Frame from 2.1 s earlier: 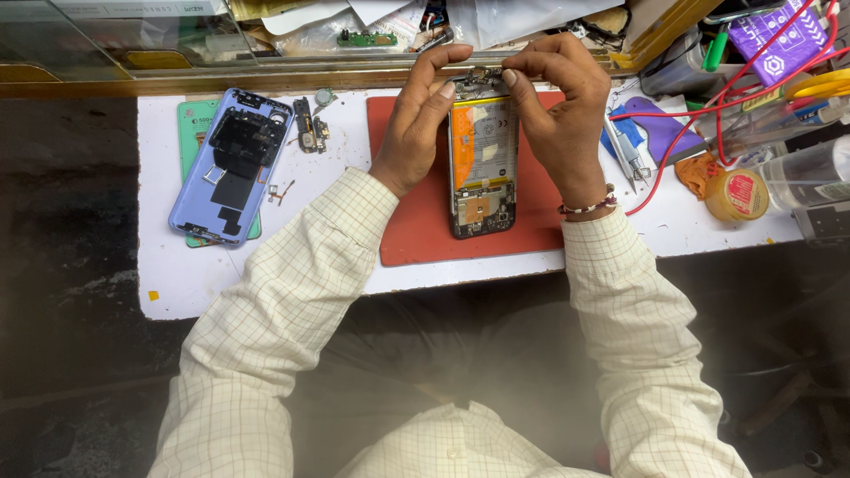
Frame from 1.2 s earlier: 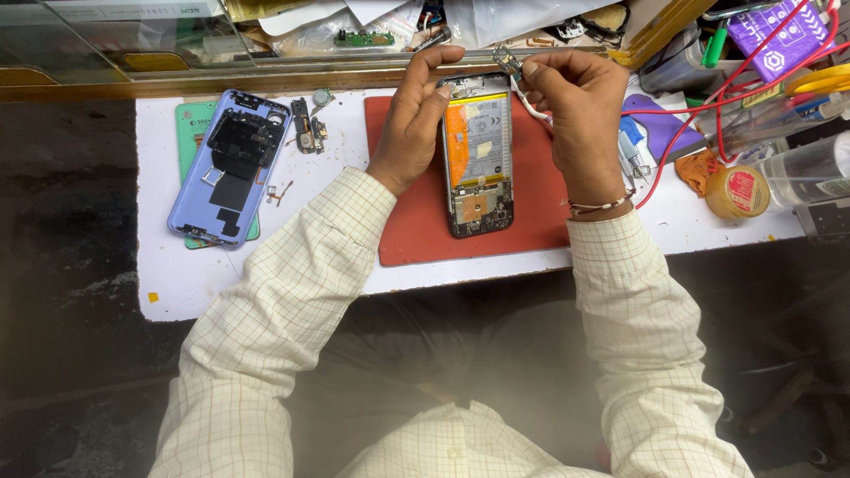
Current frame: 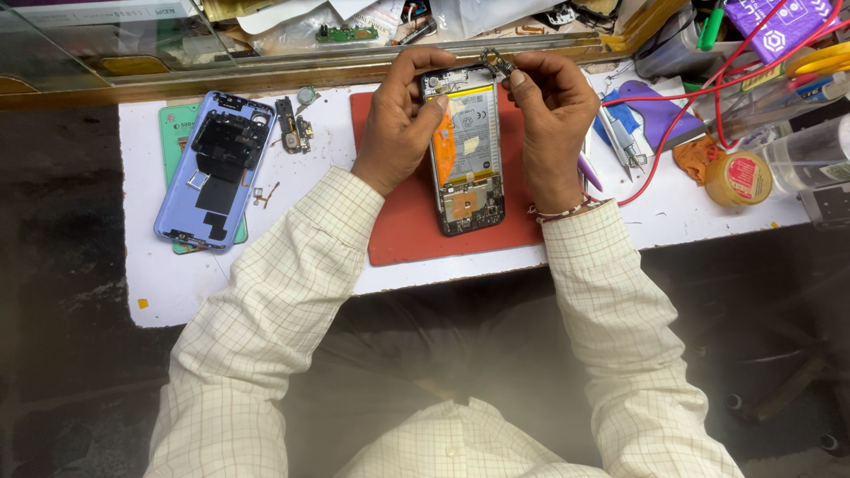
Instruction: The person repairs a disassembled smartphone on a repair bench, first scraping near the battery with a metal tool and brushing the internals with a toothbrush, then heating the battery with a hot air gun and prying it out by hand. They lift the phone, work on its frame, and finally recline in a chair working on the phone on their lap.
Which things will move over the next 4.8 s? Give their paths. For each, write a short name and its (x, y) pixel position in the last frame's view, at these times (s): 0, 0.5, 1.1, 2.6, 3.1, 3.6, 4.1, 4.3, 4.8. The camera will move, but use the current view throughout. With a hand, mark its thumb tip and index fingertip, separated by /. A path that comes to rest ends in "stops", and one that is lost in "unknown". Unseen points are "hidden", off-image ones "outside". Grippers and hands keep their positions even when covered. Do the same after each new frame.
left hand: (443, 103)/(448, 63) (456, 103)/(445, 65) (457, 105)/(448, 66) (460, 105)/(448, 63) (457, 103)/(448, 63) (454, 107)/(448, 62) (461, 117)/(450, 63) stops
right hand: (517, 74)/(517, 62) (506, 93)/(488, 82) (505, 105)/(480, 79) (496, 99)/(480, 83) (475, 99)/(478, 89) (475, 105)/(476, 89) (479, 107)/(469, 77) (481, 109)/(469, 82) (471, 94)/(476, 88)

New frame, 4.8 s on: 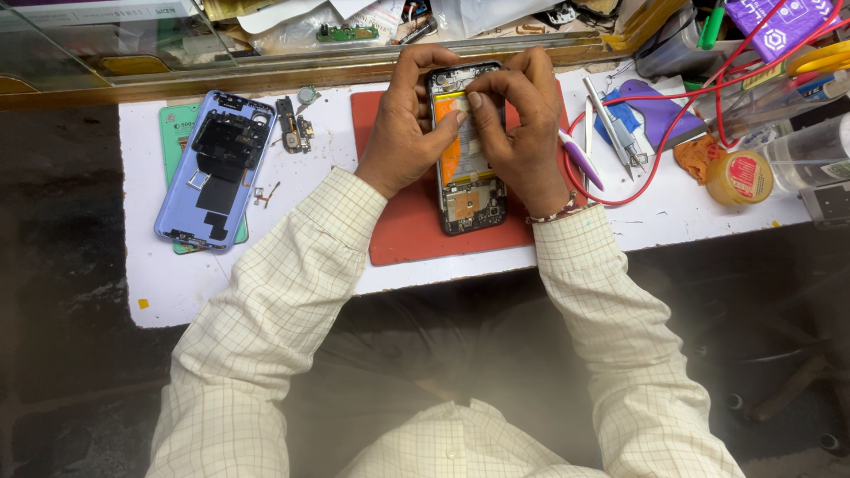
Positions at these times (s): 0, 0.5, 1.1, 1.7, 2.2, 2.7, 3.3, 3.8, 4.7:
small charging-port circuit board: hidden hidden (515, 74) (480, 53) (474, 68) (471, 73) (465, 75) stops
left hand: (462, 117)/(450, 61) (461, 115)/(449, 59) (462, 116)/(447, 56) (448, 93)/(456, 54) (449, 91)/(459, 57) (448, 90)/(458, 58) (444, 85)/(459, 63) (441, 77)/(449, 70) (436, 76)/(445, 69)
right hand: (472, 94)/(476, 87) (482, 89)/(485, 88) (532, 77)/(516, 59) (495, 64)/(505, 49) (495, 65)/(496, 44) (494, 68)/(497, 50) (490, 70)/(490, 58) (487, 72)/(487, 60) (483, 80)/(489, 65)

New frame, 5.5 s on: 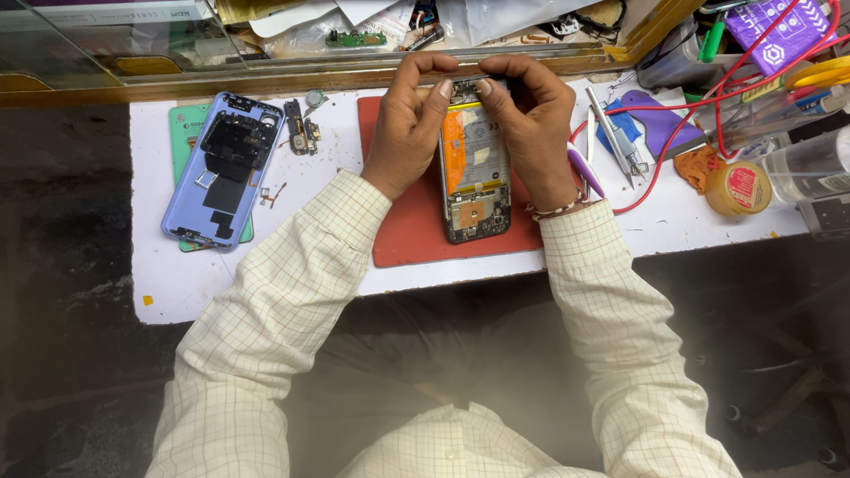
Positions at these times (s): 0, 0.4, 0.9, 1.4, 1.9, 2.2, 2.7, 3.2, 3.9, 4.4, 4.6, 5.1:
opened smartphone with exposed battery: (475, 159) (477, 161) (477, 161) (477, 161) (477, 164) (475, 165) (477, 165) (478, 165) (477, 167) (462, 156) (482, 253) (494, 396)
small charging-port circuit board: (465, 89) (467, 90) (469, 88) (467, 90) (464, 93) (463, 93) (465, 93) (469, 93) (469, 94) (461, 78) (488, 179) (489, 349)
left hand: (447, 86)/(451, 67) (448, 86)/(451, 76) (445, 86)/(452, 76) (445, 85)/(452, 80) (446, 87)/(453, 83) (445, 89)/(451, 82) (448, 89)/(449, 77) (450, 90)/(455, 72) (455, 93)/(468, 83) (436, 75)/(457, 68) (461, 172)/(485, 168) (492, 364)/(496, 342)
right hand: (481, 87)/(485, 66) (488, 90)/(490, 79) (494, 88)/(494, 79) (488, 93)/(487, 77) (482, 101)/(483, 85) (480, 98)/(482, 81) (482, 95)/(490, 79) (490, 92)/(493, 72) (485, 94)/(486, 76) (496, 112)/(489, 73) (520, 215)/(514, 171) (522, 375)/(523, 333)

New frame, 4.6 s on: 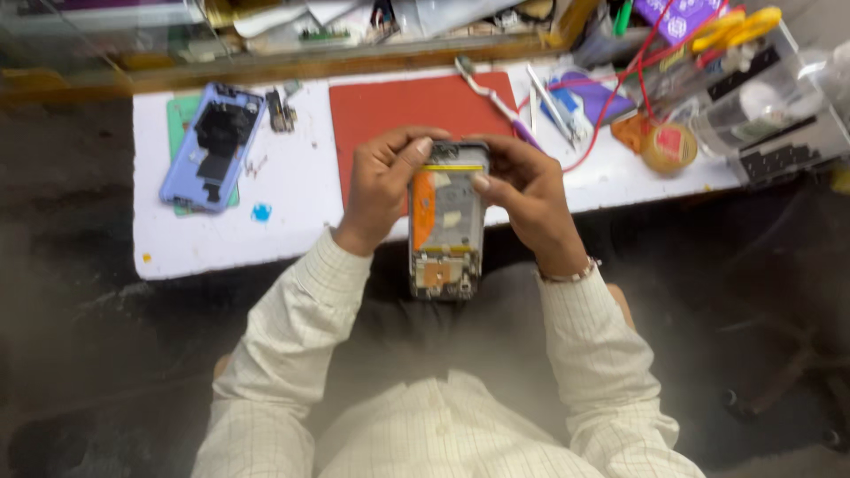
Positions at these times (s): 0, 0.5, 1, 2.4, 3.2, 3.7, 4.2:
opened smartphone with exposed battery: (448, 219) (467, 352) (480, 343) (484, 350) (490, 358) stops
small charging-port circuit board: (448, 151) (460, 309) hidden (477, 302) (487, 309) hidden hidden
left hand: (422, 145)/(444, 141) (462, 319)/(466, 302) (481, 352)/(482, 335) (472, 311)/(475, 288) (486, 320)/(483, 305) (487, 320)/(484, 314) (489, 318)/(485, 313)
right hand: (478, 182)/(473, 146) (493, 332)/(492, 294) (502, 347)/(509, 328) (501, 313)/(506, 291) (505, 311)/(513, 299) stops

